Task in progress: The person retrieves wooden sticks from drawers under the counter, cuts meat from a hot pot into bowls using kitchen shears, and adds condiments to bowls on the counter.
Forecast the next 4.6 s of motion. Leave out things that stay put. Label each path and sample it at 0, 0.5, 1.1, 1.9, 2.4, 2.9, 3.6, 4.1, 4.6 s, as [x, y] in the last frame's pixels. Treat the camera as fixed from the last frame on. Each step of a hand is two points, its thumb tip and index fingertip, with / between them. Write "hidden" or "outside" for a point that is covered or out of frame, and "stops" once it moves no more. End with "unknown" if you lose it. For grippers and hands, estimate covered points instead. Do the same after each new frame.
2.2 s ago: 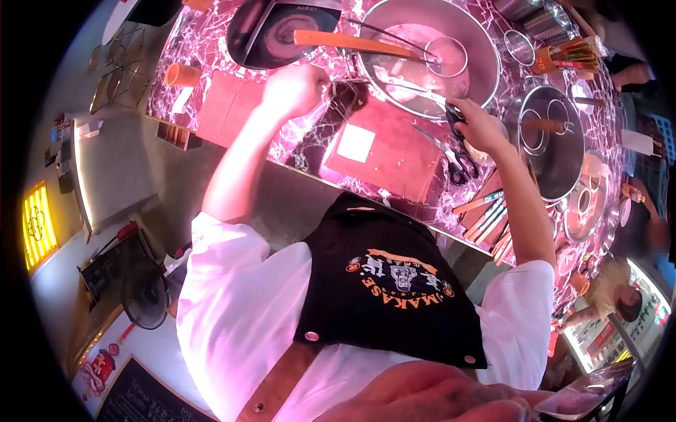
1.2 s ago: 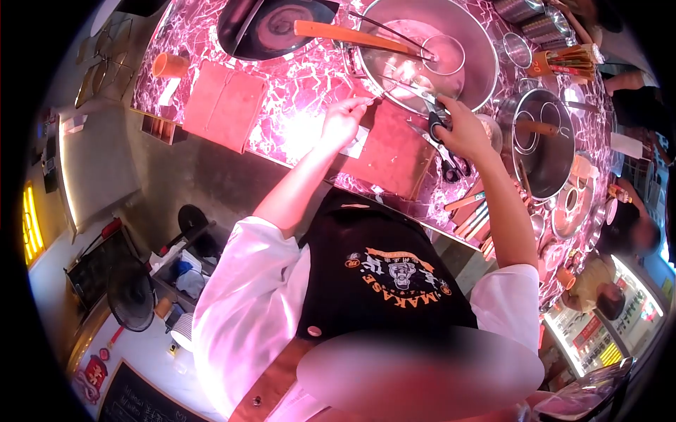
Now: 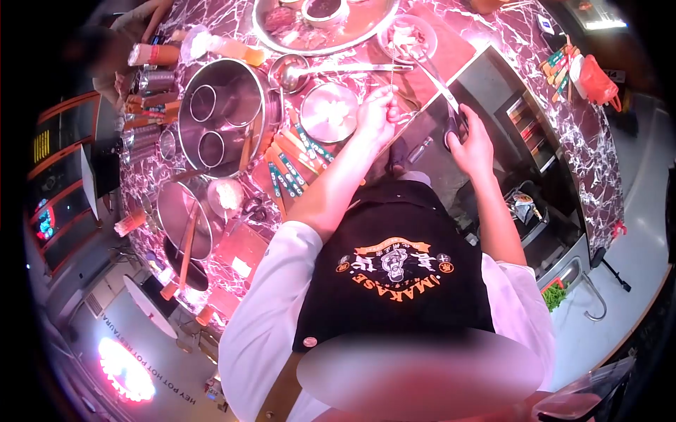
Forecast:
black-handled kitchen shears: [449, 100] [439, 79] [452, 77] [463, 55] [460, 51] [459, 56] [473, 54] [445, 51] [203, 202]
thin metal meat pick: [392, 80] [405, 76] [402, 73] [387, 56] [382, 60] [385, 64] [383, 54] hidden hidden
left hand: [391, 95]/[395, 89] [399, 93]/[404, 87] [396, 87]/[400, 82] [369, 70]/[371, 64] [369, 75]/[374, 67] [374, 75]/[375, 68] [373, 62]/[377, 55] [313, 85]/[312, 80] [200, 264]/[200, 258]
right hand: [451, 134]/[463, 108] [442, 103]/[449, 82] [461, 91]/[458, 69] [495, 72]/[476, 50] [485, 63]/[470, 45] [485, 80]/[477, 56] [503, 75]/[487, 52] [478, 67]/[466, 46] [214, 200]/[198, 195]

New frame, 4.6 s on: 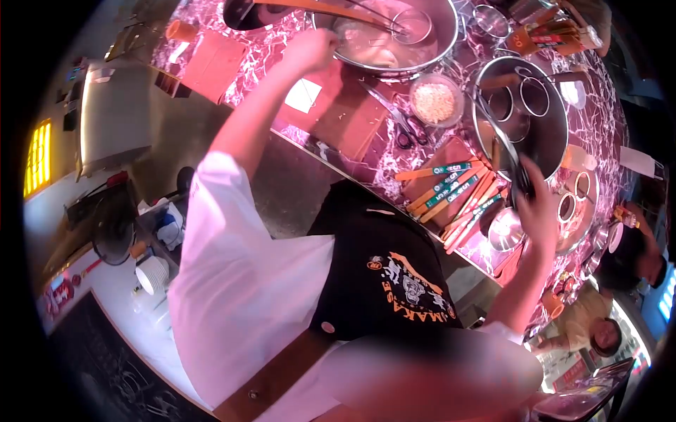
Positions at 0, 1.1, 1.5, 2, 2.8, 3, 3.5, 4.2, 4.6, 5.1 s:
black-handled kitchen shears: [507, 151] [416, 52] [454, 99] [561, 284] [562, 266] [569, 261] [574, 259] [569, 266] stops
thin metal meat pick: hidden hidden [358, 66] [561, 201] [562, 234] [562, 235] [572, 236] [574, 235] [575, 235] [575, 226]
large piece of cooked meat: [372, 53] [391, 45] [406, 52] [583, 214] [579, 240] [578, 240] [580, 246] [574, 245] [574, 240] [575, 237]
left hand: [334, 47]/[339, 43] [353, 41]/[353, 39] [339, 76]/[344, 70] [545, 203]/[547, 198] [559, 235]/[558, 234] [560, 235]/[559, 234] [569, 235]/[565, 234] [571, 231]/[572, 230] [572, 229]/[572, 228] [573, 222]/[573, 222]
right hand: [519, 188]/[525, 161] [433, 69]/[436, 67] [469, 152]/[473, 121] [543, 310]/[560, 296] [559, 274]/[557, 271] [563, 270]/[565, 267] [565, 271]/[568, 267] [560, 276]/[566, 270] stops

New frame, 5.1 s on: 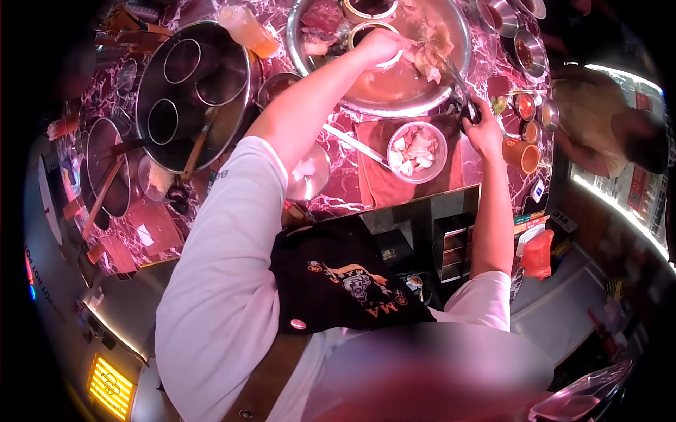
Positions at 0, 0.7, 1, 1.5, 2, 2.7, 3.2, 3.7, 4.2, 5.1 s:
black-handled kitchen shears: [463, 93] [459, 82] [481, 121] [450, 192] [449, 191] [465, 206] [455, 206] [457, 189] [450, 146] hidden
thin metal meat pick: [416, 43] [425, 52] [423, 60] [397, 147] [391, 152] [394, 164] [391, 167] hidden hidden hidden
left hand: [405, 44]/[410, 43] [408, 56]/[413, 55] [407, 63]/[410, 64] [385, 150]/[389, 145] [372, 159]/[378, 153] [377, 167]/[383, 159] [374, 166]/[379, 160] [355, 166]/[362, 153] [330, 223]/[335, 217] [177, 271]/[176, 264]
right hand: [466, 119]/[474, 98] [467, 110]/[473, 90] [486, 153]/[493, 128] [467, 223]/[468, 196] [464, 223]/[465, 198] [473, 242]/[480, 214] [466, 236]/[467, 211] [468, 217]/[473, 194] [447, 186]/[453, 180] [311, 257]/[315, 254]

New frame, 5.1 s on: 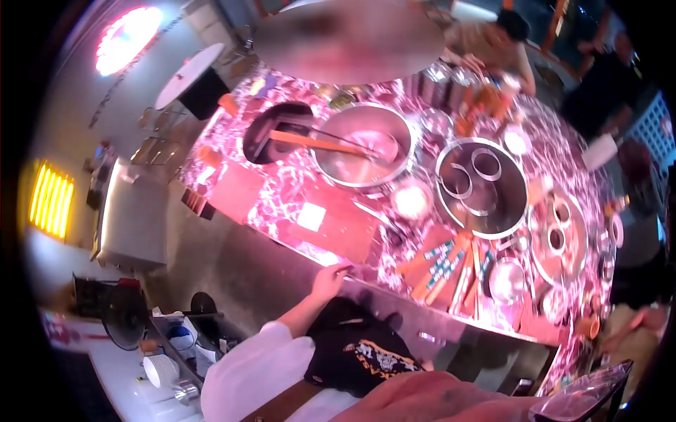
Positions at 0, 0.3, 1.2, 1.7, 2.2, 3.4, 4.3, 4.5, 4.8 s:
wooden stick with green label: hidden hidden hidden hidden hidden [189, 207] [428, 256] [440, 249] [443, 247]
left hand: [344, 273]/[345, 268] [229, 258]/[230, 256] [202, 209]/[204, 208] [203, 210]/[206, 211] [205, 208]/[206, 211] [193, 214]/[193, 217] [407, 278]/[409, 268] [427, 272]/[428, 258] [428, 270]/[431, 254]
right hand: [416, 360]/[417, 360] [405, 316]/[408, 314] [241, 79]/[246, 75] [243, 76]/[248, 73] [239, 76]/[245, 72] [267, 207]/[275, 204] [439, 278]/[443, 280] [477, 294]/[479, 296] [470, 300]/[479, 302]

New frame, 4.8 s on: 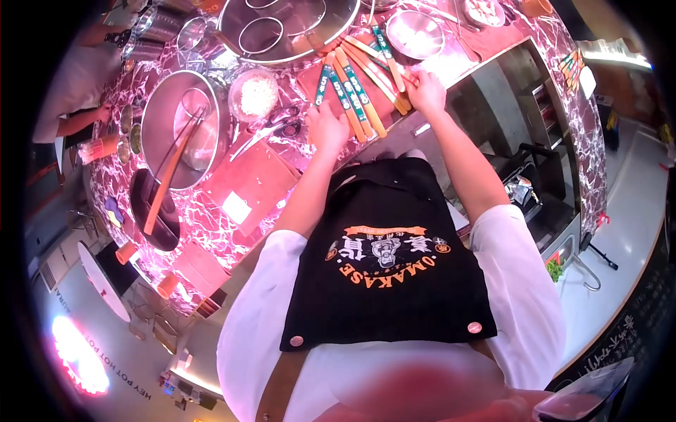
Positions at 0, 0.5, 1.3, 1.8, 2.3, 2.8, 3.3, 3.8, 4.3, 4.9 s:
clear plastic bowl of meat pieces: [484, 11] [484, 11] [484, 11] [484, 11] [484, 11] [472, 11] [229, 222] [152, 242] [135, 178] [128, 180]
wooden stick with green label: [322, 87] [337, 88] hidden hidden [335, 95] stops
plastic water bottle: [421, 129] [421, 129] [451, 100] [497, 150] hidden hidden hidden hidden hidden hidden
left hand: [342, 114]/[325, 101] [345, 103]/[328, 97] [355, 116]/[343, 110] [343, 107]/[333, 101] [474, 26]/[471, 30] [456, 16]/[454, 26] [233, 242]/[240, 238] [160, 251]/[164, 247] [138, 187]/[145, 184] [132, 189]/[140, 187]
right hand: [408, 84]/[417, 77] [398, 99]/[401, 91] [440, 88]/[449, 93] [486, 152]/[493, 148] [505, 133]/[503, 127] [531, 3]/outside [132, 145]/[126, 138] [124, 152]/[124, 143] [117, 153]/[116, 145] [109, 149]/[110, 141]

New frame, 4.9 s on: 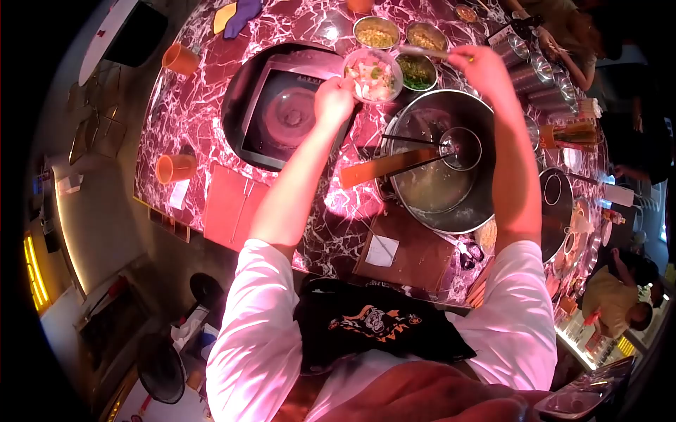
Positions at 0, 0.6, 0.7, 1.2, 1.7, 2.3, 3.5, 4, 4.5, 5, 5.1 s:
clear plastic bowl of meat pieces: [372, 76] [371, 79] [367, 83] [278, 167] [484, 309] [545, 313] [552, 305] [572, 279] [581, 248] [581, 241] [582, 240]
metal condiment spoon: [428, 52] [419, 68] [430, 63] hidden hidden hidden hidden hidden hidden hidden hidden
squeeze bottle of yellow oil: hidden hidden hidden hidden hidden [550, 332] [574, 216] stops
small metal sauce ladle: hidden hidden hidden hidden hidden hidden [592, 247] [587, 226] [585, 228] [594, 237] [599, 243]
left hand: [349, 79]/[351, 91] [349, 82]/[352, 93] [345, 86]/[350, 95] [242, 178]/[245, 170] [460, 312]/[459, 305] [540, 310]/[535, 309] [547, 304]/[542, 303] [562, 277]/[559, 279] [570, 245]/[568, 247] [572, 238]/[569, 238] [574, 237]/[570, 236]
right hand: [448, 58]/[452, 54] [444, 70]/[445, 64] [447, 72]/[448, 66] [567, 273]/[578, 273] [583, 259]/[586, 255] [548, 340]/[553, 336] [580, 232]/[583, 225] [585, 220]/[583, 216] [585, 222]/[582, 220] [599, 234]/[596, 233] [605, 241]/[602, 239]

